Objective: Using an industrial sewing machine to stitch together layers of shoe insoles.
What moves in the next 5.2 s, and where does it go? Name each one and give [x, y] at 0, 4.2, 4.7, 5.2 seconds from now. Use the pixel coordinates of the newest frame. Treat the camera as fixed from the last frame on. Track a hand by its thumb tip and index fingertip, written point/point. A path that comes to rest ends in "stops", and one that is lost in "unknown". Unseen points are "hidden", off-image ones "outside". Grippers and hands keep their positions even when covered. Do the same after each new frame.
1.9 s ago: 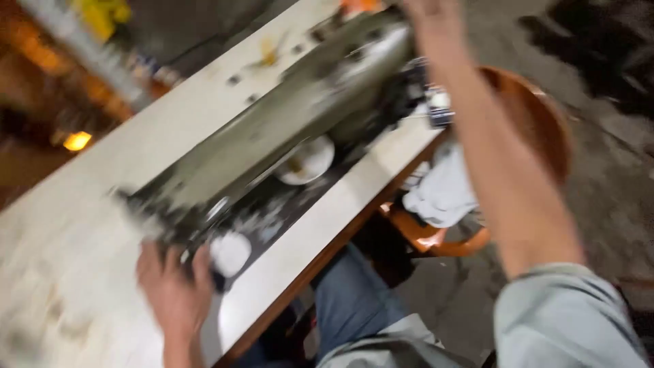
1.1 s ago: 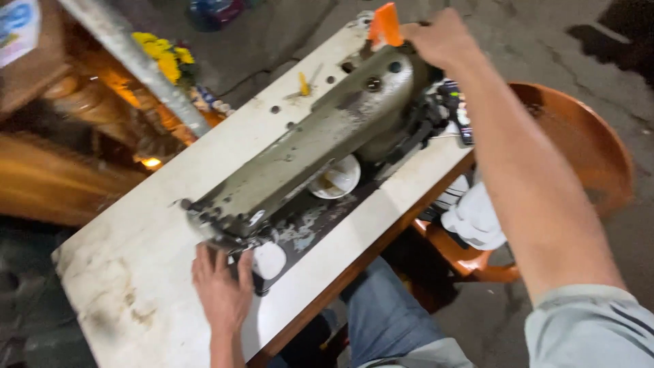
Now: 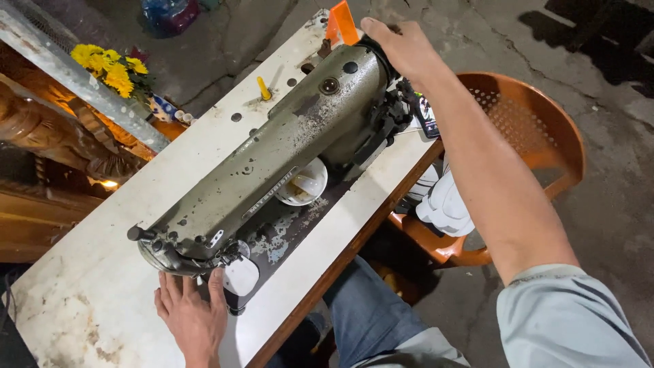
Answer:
white shoe insole: [237, 275] [181, 287] [218, 295] [255, 293]
left hand: [217, 272]/[191, 264] [216, 278]/[202, 279] [243, 314]/[224, 305] [305, 325]/[278, 311]
right hand: [366, 27]/[365, 33] [385, 77]/[384, 59] [300, 249]/[291, 234] [296, 247]/[290, 236]

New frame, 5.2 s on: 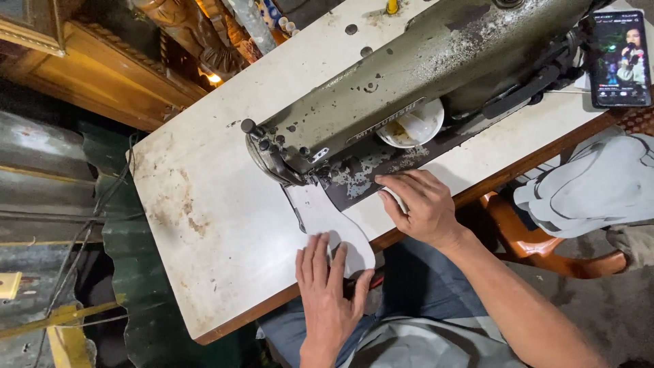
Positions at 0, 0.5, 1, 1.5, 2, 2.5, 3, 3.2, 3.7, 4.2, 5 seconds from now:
white shoe insole: [327, 223] [326, 221] [324, 218] [323, 216] [320, 211] [321, 208] [318, 205] [319, 204] [314, 204] stops
left hand: [367, 269]/[344, 247] [366, 268]/[343, 238] [361, 266]/[342, 240] [352, 263]/[333, 235] [353, 256]/[333, 227] [350, 253]/[330, 221] [345, 247]/[324, 216] [343, 246]/[320, 214] [335, 241]/[310, 211] [328, 236]/[306, 208] [321, 228]/[301, 194]

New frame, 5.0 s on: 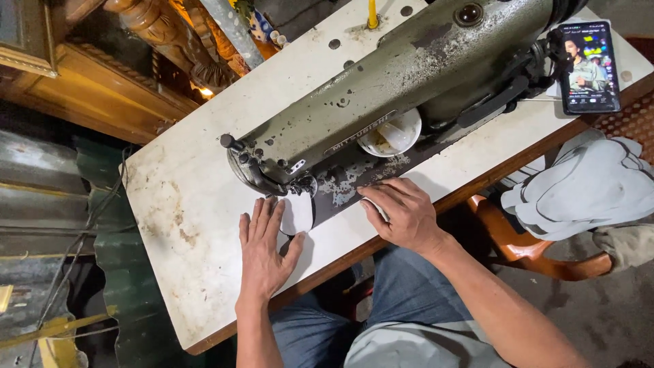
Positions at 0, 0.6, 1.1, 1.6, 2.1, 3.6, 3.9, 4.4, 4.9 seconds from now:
white shoe insole: [293, 211] [292, 208] [292, 206] [291, 205] [292, 204] [284, 200] stops
left hand: [303, 235]/[284, 202] [301, 230]/[287, 200] [299, 226]/[283, 197] [299, 222]/[280, 196] [297, 222]/[281, 200] [291, 221]/[277, 200] [289, 222]/[271, 197] [286, 220]/[267, 198] [288, 218]/[269, 203]
right hand: [364, 201]/[361, 192] [364, 201]/[361, 194] [365, 202]/[361, 194] [365, 201]/[361, 193] [364, 202]/[360, 193] [377, 216]/[371, 207] [467, 232]/[465, 224] [537, 211]/[571, 197] [530, 207]/[580, 189]

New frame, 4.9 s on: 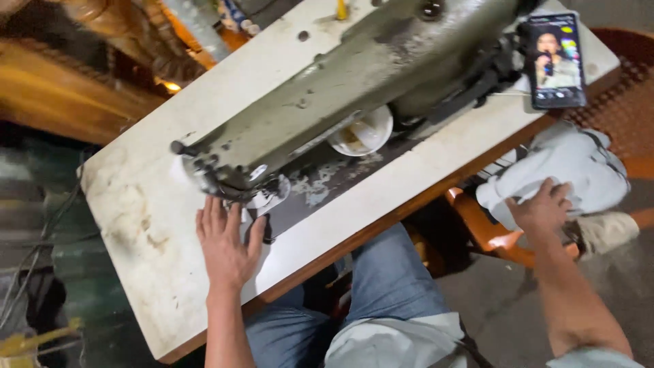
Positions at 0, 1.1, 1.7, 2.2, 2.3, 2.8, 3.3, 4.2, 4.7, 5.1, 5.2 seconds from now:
white shoe insole: [255, 202] [172, 203] [151, 232] stops
white shoe insole: [552, 172] [574, 172] [267, 283] [283, 272] stops
small oil brush with yellow collar: [364, 133] [364, 133] [364, 133] [364, 133] [364, 133] [363, 132] [371, 134] [367, 135] [360, 140] [297, 191] [289, 194]
left hand: [260, 220]/[240, 205] [207, 224]/[196, 225] [282, 288]/[254, 267] [266, 265]/[268, 243] stops
right hand: [503, 198]/[549, 180] [644, 242]/[643, 227] [317, 326]/[307, 323] [345, 194]/[355, 167] [360, 154]/[373, 130] [360, 142]/[382, 137] [377, 139]/[384, 124] [373, 136]/[382, 130] [364, 147]/[375, 134] [302, 200]/[311, 181] [295, 202]/[304, 186]

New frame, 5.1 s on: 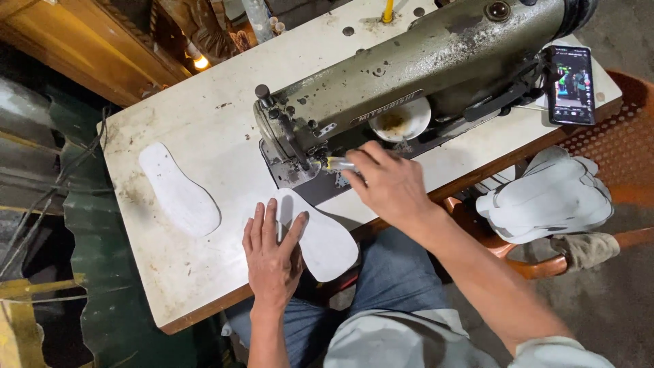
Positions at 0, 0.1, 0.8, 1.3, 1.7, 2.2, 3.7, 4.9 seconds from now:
small oil brush with yellow collar: [338, 164] [329, 166] [326, 165] [360, 147] [411, 124] [411, 123] [327, 166] [408, 122]
right hand: [343, 172]/[351, 156] [335, 174]/[344, 161] [331, 172]/[337, 160] [366, 155]/[364, 147] [419, 124]/[426, 116] [421, 120]/[428, 125] [340, 169]/[339, 157] [418, 124]/[424, 121]

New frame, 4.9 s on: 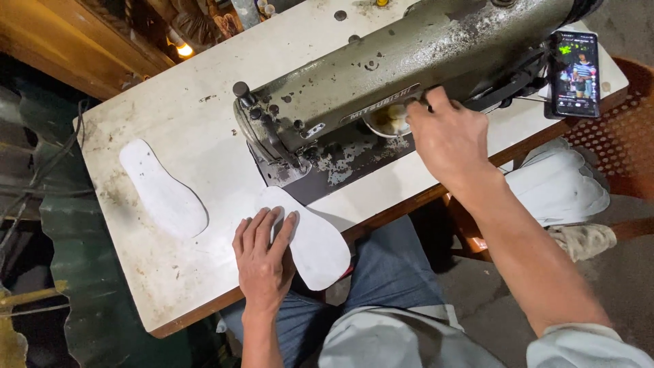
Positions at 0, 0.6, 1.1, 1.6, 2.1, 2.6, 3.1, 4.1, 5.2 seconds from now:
white shoe insole: [310, 238] [309, 238] [307, 237] [309, 238] [303, 237] [302, 237] [303, 237] [300, 223] [303, 222]
small oil brush with yellow collar: [403, 116] [370, 139] [311, 163] [364, 135] [399, 114] stops
left hand: [274, 242]/[292, 214] [274, 243]/[291, 213] [271, 240]/[289, 213] [270, 241]/[288, 213] [272, 243]/[288, 215] [277, 240]/[287, 215] [272, 238]/[287, 215] [274, 263]/[296, 205] [314, 238]/[298, 198]
right hand: [412, 118]/[419, 115] [374, 146]/[380, 130] [321, 171]/[328, 157] [358, 150]/[365, 135] [336, 171]/[335, 159] [311, 176]/[301, 165] [312, 177]/[305, 161] [327, 170]/[318, 163] unknown

